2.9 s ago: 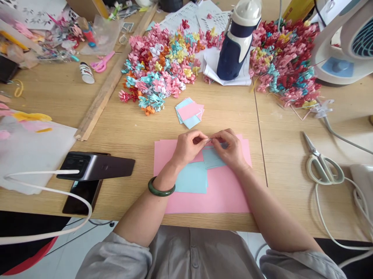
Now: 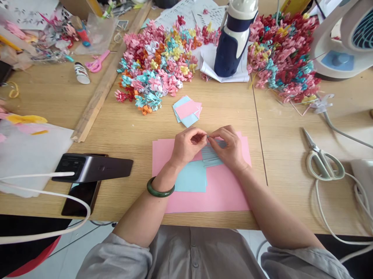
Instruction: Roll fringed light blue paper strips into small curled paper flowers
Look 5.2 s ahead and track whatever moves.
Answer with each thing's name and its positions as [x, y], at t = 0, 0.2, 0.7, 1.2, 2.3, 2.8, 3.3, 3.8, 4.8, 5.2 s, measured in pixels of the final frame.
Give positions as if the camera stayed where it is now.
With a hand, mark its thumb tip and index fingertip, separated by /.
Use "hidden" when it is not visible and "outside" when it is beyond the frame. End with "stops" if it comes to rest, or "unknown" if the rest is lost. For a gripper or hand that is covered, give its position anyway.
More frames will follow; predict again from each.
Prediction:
left hand: [206, 137]/[207, 137] [205, 136]/[205, 141] [210, 135]/[213, 134] [208, 137]/[211, 137] [206, 135]/[210, 134] [206, 136]/[211, 136] [205, 137]/[210, 137] [210, 135]/[213, 134] [208, 136]/[210, 136] [209, 138]/[208, 138]

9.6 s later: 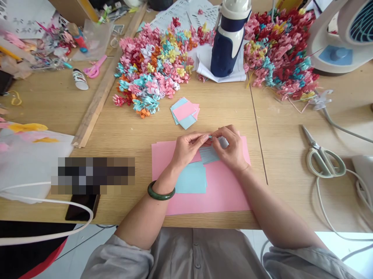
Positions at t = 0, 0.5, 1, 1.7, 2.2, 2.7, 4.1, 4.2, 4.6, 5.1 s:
fringed light blue paper strip: [210, 151] [210, 151] [209, 152] [209, 150] [210, 148] [215, 152] [211, 159] stops
left hand: [210, 136]/[212, 135] [209, 138]/[211, 135] [205, 138]/[208, 139] [207, 137]/[208, 139] [206, 136]/[206, 138] [210, 140]/[210, 140] [211, 144]/[209, 147] [211, 145]/[209, 148] [209, 143]/[210, 146] [210, 142]/[212, 146]
right hand: [214, 137]/[213, 141] [212, 138]/[212, 142] [210, 139]/[211, 144] [212, 138]/[211, 141] [216, 138]/[210, 135] [218, 141]/[219, 144] [214, 146]/[214, 149] [215, 146]/[212, 147] [215, 146]/[215, 151] [217, 146]/[217, 150]

